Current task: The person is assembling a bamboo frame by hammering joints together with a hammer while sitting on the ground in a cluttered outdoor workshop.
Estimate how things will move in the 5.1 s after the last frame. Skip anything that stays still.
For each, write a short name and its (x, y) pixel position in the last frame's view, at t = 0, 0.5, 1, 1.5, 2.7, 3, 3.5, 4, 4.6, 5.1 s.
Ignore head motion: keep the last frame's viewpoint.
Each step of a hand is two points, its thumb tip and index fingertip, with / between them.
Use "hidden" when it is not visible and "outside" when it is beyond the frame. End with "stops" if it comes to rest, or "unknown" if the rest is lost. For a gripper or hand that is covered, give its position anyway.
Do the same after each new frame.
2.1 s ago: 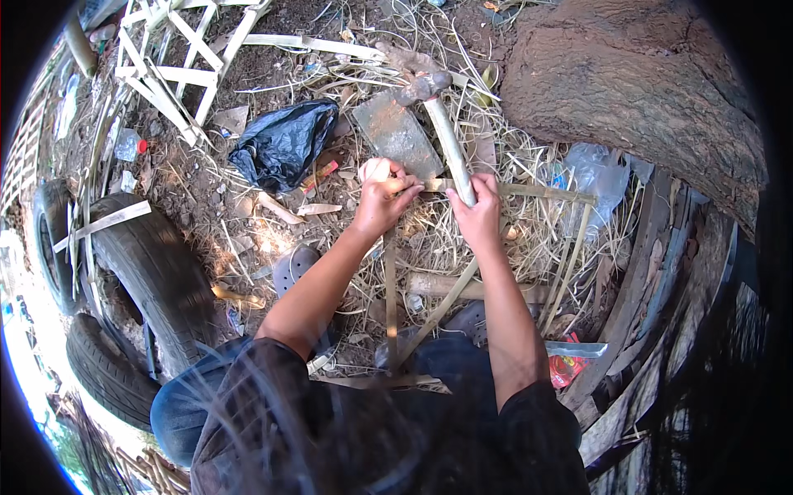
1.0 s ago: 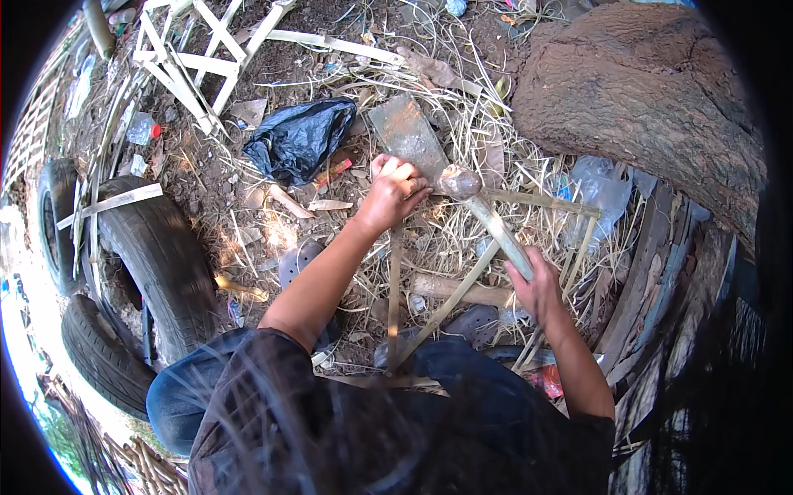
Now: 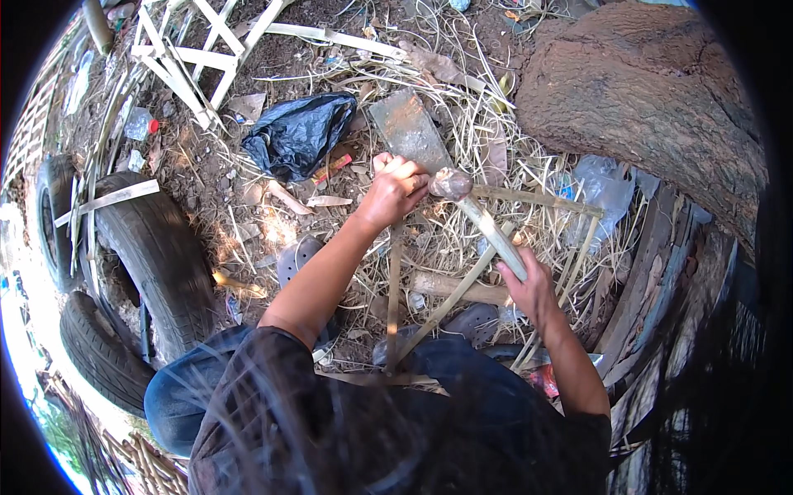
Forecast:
hammer with pale handle: (477, 215) (482, 213) (498, 196) (487, 212) (495, 214) (480, 220) (480, 213) (482, 209) (489, 207) (484, 202)

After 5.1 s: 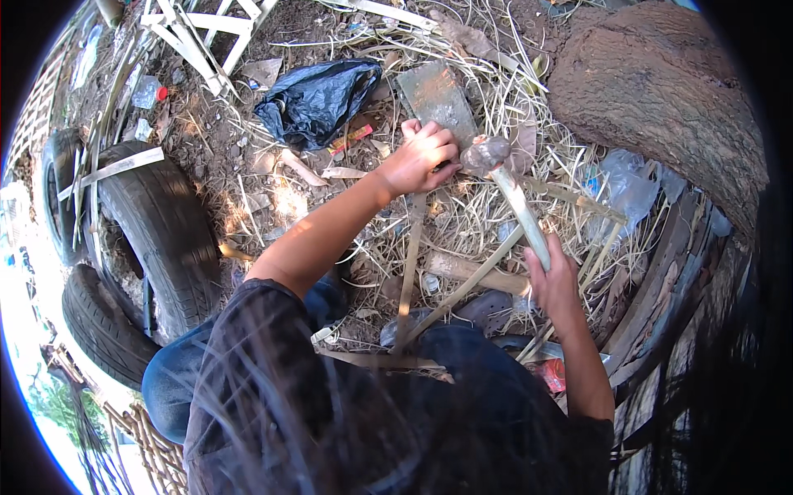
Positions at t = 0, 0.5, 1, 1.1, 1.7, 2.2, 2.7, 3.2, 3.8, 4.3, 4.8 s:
right hand: (528, 251)/(538, 242) (526, 255)/(537, 250) (528, 258)/(539, 253) (531, 254)/(543, 249) (528, 257)/(537, 252) (534, 259)/(543, 257) (525, 250)/(535, 247) stops

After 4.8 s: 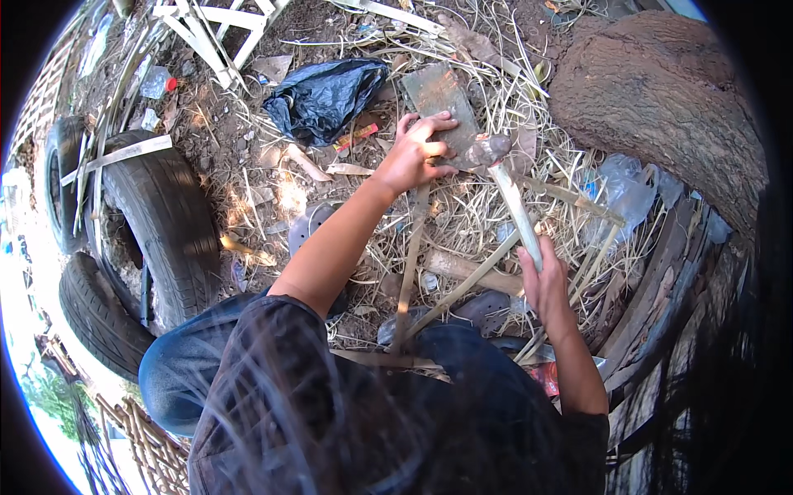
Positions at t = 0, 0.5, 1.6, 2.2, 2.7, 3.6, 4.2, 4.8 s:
hammer with pale handle: (507, 186) (512, 186) (516, 173) (509, 173) (509, 171) (540, 222) (577, 335) (556, 333)
left hand: (452, 176)/(446, 160) (453, 175)/(449, 157) (456, 177)/(453, 159) (454, 174)/(448, 157) (456, 174)/(450, 157) (445, 145)/(439, 128) (370, 191)/(366, 188) (372, 188)/(370, 175)
right hand: (524, 252)/(533, 246) (527, 249)/(536, 246) (542, 239)/(552, 237) (544, 238)/(556, 236) (545, 234)/(558, 233) (563, 291)/(571, 292) (573, 404)/(582, 396) (558, 389)/(571, 385)

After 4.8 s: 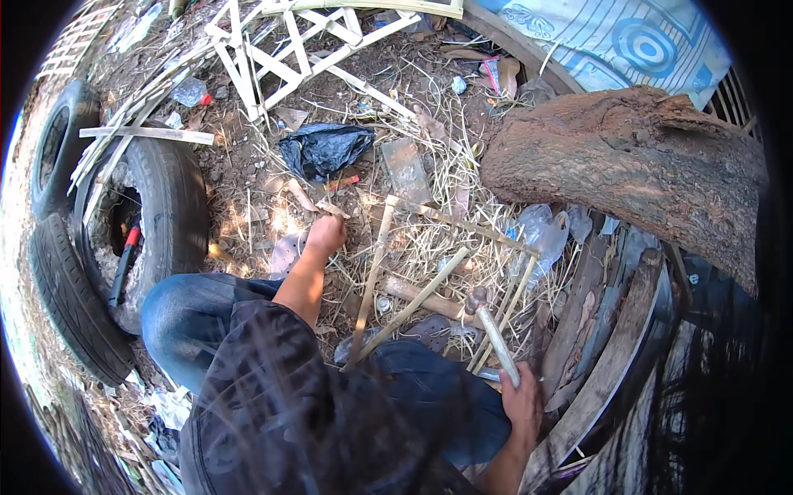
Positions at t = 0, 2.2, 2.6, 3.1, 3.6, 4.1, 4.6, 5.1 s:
hammer with pale handle: (491, 328) (480, 346) (476, 345) (473, 349) (476, 349) (473, 345) stops
rectangular bamboo frame: (467, 225) (467, 225) (467, 225) (473, 225) (483, 214) stops
flat stone block: (406, 171) (406, 178) (399, 181) (400, 180) (406, 183) (409, 181) (379, 180) (386, 179)
left hand: (342, 229)/(341, 220) (388, 171)/(368, 172) (379, 175)/(361, 175) (405, 213)/(400, 201) (376, 196)/(398, 155) (376, 193)/(376, 161) (350, 211)/(352, 164) (350, 186)/(366, 166)
right hand: (501, 371)/(513, 371) (495, 387)/(503, 380) (492, 383)/(504, 378) (489, 386)/(502, 378) (491, 385)/(502, 382) (490, 388)/(501, 379) (495, 386)/(503, 376) (493, 381)/(501, 372)

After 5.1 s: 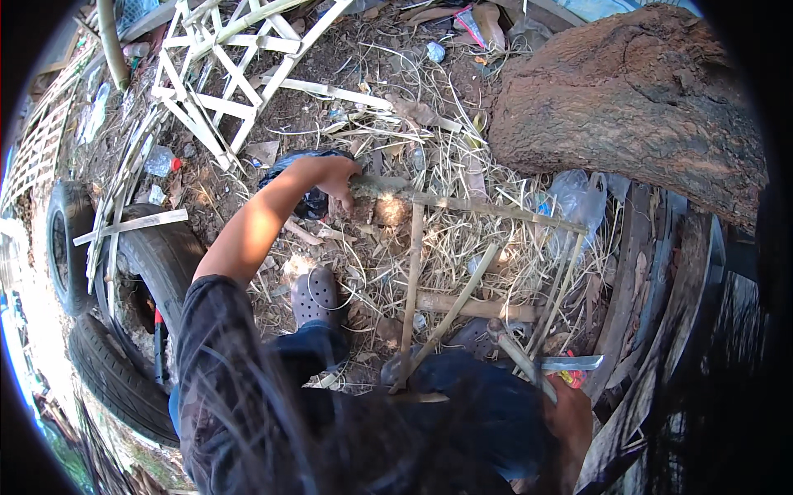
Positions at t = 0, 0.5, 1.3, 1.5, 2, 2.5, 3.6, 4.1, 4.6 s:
rectangular bamboo frame: (502, 210) (502, 210) (491, 206) (479, 215) (468, 211) (473, 211) (476, 187) stops
flat stone block: (379, 189) (386, 187) (371, 175) stops
left hand: (344, 209)/(356, 178) (381, 199)/(370, 171) (390, 246)/(384, 252) (385, 259)/(377, 270) (374, 246)/(360, 251) (397, 208)/(383, 196) (409, 200)/(393, 180) (393, 197)/(381, 192) (373, 185)/(366, 180)

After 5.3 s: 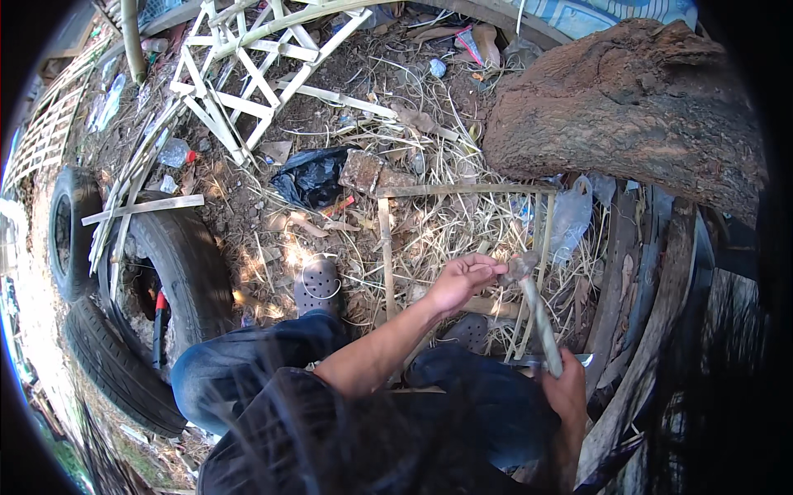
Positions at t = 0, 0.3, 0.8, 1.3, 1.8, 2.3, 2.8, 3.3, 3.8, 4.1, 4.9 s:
hammer with pale handle: (537, 307) (554, 251) (531, 136) (515, 134) (444, 138) (408, 152) (452, 159) (452, 169) (452, 202) (455, 210) (452, 214)
rectangular bamboo frame: (468, 189) (468, 189) (468, 189) (468, 189) (468, 189) (468, 189) (444, 174) (464, 173) (458, 175) stops
small metal nail: hidden (469, 219) (426, 254) (451, 191) (415, 188) (405, 184) hidden hidden hidden hidden hidden
left hand: (485, 264)/(492, 256) (465, 217)/(470, 209) (415, 246)/(424, 245) (439, 200)/(437, 189) (413, 190)/(413, 185) (403, 188)/(402, 183) (403, 194)/(404, 188) (401, 194)/(403, 190) (406, 199)/(404, 195) stops
right hand: (533, 369)/(547, 361) (524, 336)/(536, 334) (440, 270)/(466, 252) (454, 186)/(472, 175) (421, 186)/(432, 179) (420, 189)/(427, 181) (452, 211)/(459, 207) (453, 223)/(461, 221) (464, 247)/(472, 240) (471, 253)/(479, 244) (467, 256)/(476, 247)

